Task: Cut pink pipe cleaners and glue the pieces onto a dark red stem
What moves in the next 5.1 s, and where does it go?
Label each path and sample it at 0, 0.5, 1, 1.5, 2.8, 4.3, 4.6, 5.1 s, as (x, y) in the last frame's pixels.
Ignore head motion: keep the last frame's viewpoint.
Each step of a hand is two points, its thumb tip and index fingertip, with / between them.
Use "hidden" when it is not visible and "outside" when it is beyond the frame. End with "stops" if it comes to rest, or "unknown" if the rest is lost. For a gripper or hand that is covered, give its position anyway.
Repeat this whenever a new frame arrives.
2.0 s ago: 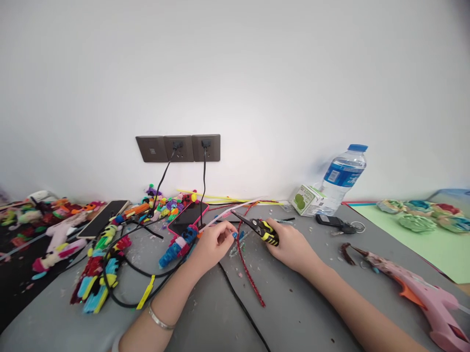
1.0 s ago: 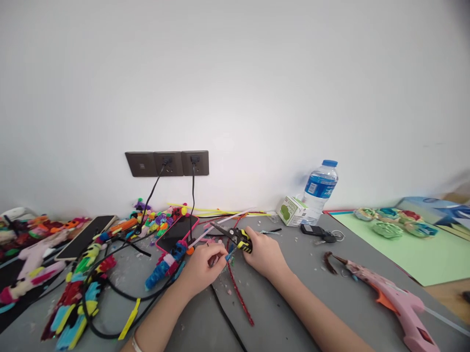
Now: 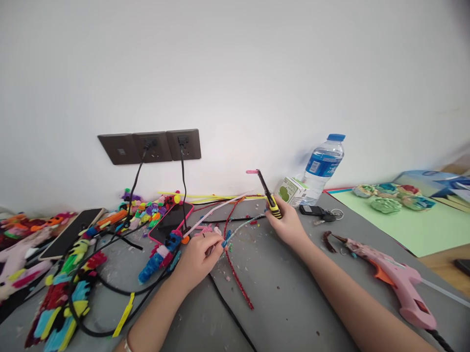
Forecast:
yellow and black snips: (271, 200) (257, 218) (250, 224) stops
short pink pipe cleaner piece: (251, 172) (221, 201) (212, 218) (210, 222) stops
left hand: (222, 241)/(225, 251) (211, 227)/(217, 235) (208, 226)/(215, 228) (209, 227)/(216, 235) (208, 226)/(215, 241) (203, 224)/(204, 232) (203, 225)/(205, 229) (205, 224)/(206, 239)
right hand: (267, 212)/(269, 211) (257, 227)/(257, 222) (256, 233)/(253, 228) (254, 234)/(254, 230) stops

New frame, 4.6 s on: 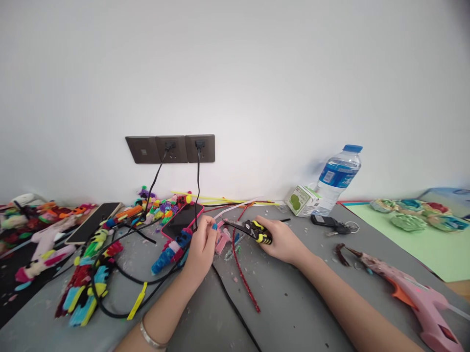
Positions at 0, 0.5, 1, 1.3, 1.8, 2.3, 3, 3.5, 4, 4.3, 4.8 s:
yellow and black snips: (256, 231) (257, 232) (256, 232) (257, 233) (256, 233) (256, 231) (262, 226) (269, 214) (265, 216) (267, 215) (269, 214)
short pink pipe cleaner piece: (220, 224) (220, 224) (220, 224) (221, 225) (221, 226) (220, 225) (226, 227) (212, 217) (215, 227) (214, 230) hidden
left hand: (215, 225)/(216, 230) (217, 224)/(217, 239) (218, 225)/(217, 239) (217, 227)/(217, 241) (217, 227)/(216, 242) (216, 227)/(213, 242) (219, 229)/(219, 243) (204, 219)/(211, 217) (211, 229)/(215, 229) (209, 231)/(213, 230) (212, 240)/(215, 229)
right hand: (263, 241)/(262, 235) (263, 241)/(262, 235) (263, 241)/(262, 236) (262, 240)/(262, 235) (263, 241)/(262, 235) (262, 240)/(259, 234) (266, 234)/(258, 214) (270, 223)/(270, 199) (264, 224)/(266, 207) (266, 222)/(270, 208) (268, 221)/(272, 207)

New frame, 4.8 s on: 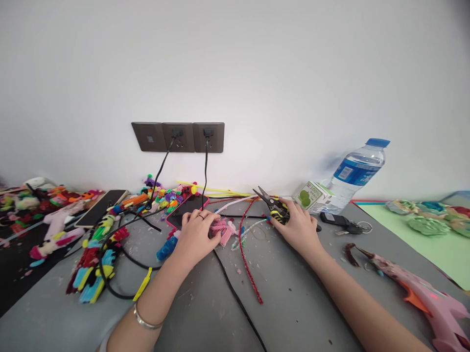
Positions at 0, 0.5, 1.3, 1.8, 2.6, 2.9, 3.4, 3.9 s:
yellow and black snips: (277, 208) (275, 209) (291, 216) stops
bunch of pink pipe cleaner pieces: (218, 228) (218, 225) (220, 222) (219, 221) (220, 223) (219, 223) (221, 224) (217, 209)
left hand: (216, 230)/(220, 221) (214, 229)/(218, 226) (212, 219)/(219, 218) (213, 217)/(217, 214) (215, 228)/(221, 218) (210, 226)/(219, 216) (214, 225)/(223, 223) (215, 215)/(218, 207)
right hand: (273, 216)/(279, 201) (273, 216)/(278, 201) (280, 222)/(286, 209) (276, 217)/(276, 203) (281, 216)/(271, 202) (280, 216)/(270, 203) (277, 219)/(264, 207) (261, 240)/(249, 247)

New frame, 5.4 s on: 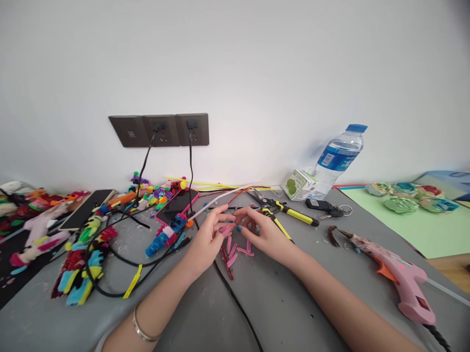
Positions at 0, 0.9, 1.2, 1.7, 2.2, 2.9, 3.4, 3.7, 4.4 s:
left hand: (223, 234)/(229, 208) (227, 219)/(224, 205) (227, 217)/(225, 206) (244, 231)/(237, 238) (241, 230)/(233, 233) (235, 230)/(232, 228) (228, 227)/(231, 227) stops
right hand: (241, 227)/(234, 219) (238, 225)/(234, 214) (242, 219)/(239, 216) (237, 226)/(233, 217) (245, 218)/(241, 221) (239, 222)/(245, 224) (247, 208)/(246, 218) (246, 209)/(246, 219) (239, 220)/(241, 228)

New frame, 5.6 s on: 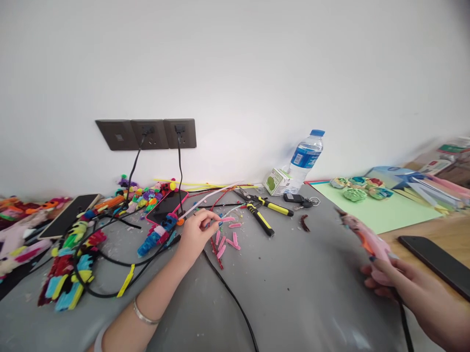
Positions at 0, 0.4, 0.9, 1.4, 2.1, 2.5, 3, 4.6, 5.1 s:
pink hot glue gun: (373, 245) (316, 175) (262, 196) (251, 205) (252, 205) (253, 203) (255, 200) (348, 246) (348, 246)
short pink pipe cleaner piece: (228, 220) (220, 213) (216, 209) (215, 211) (215, 210) stops
left hand: (218, 222)/(220, 223) (211, 217)/(214, 217) (207, 213)/(209, 213) stops
right hand: (366, 256)/(367, 266) (316, 187)/(298, 202) (268, 204)/(259, 219) (257, 215)/(253, 229) (258, 214)/(256, 228) (258, 212)/(256, 226) (260, 210)/(257, 222) unknown

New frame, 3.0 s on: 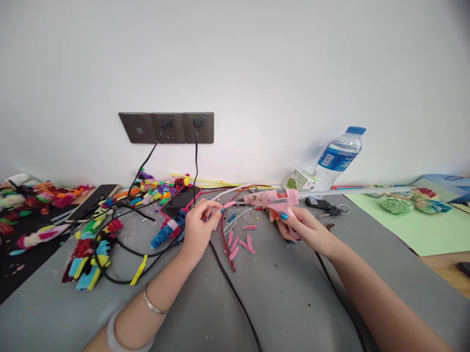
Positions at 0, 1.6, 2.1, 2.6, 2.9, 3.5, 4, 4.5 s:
pink hot glue gun: (276, 201) (393, 265) stops

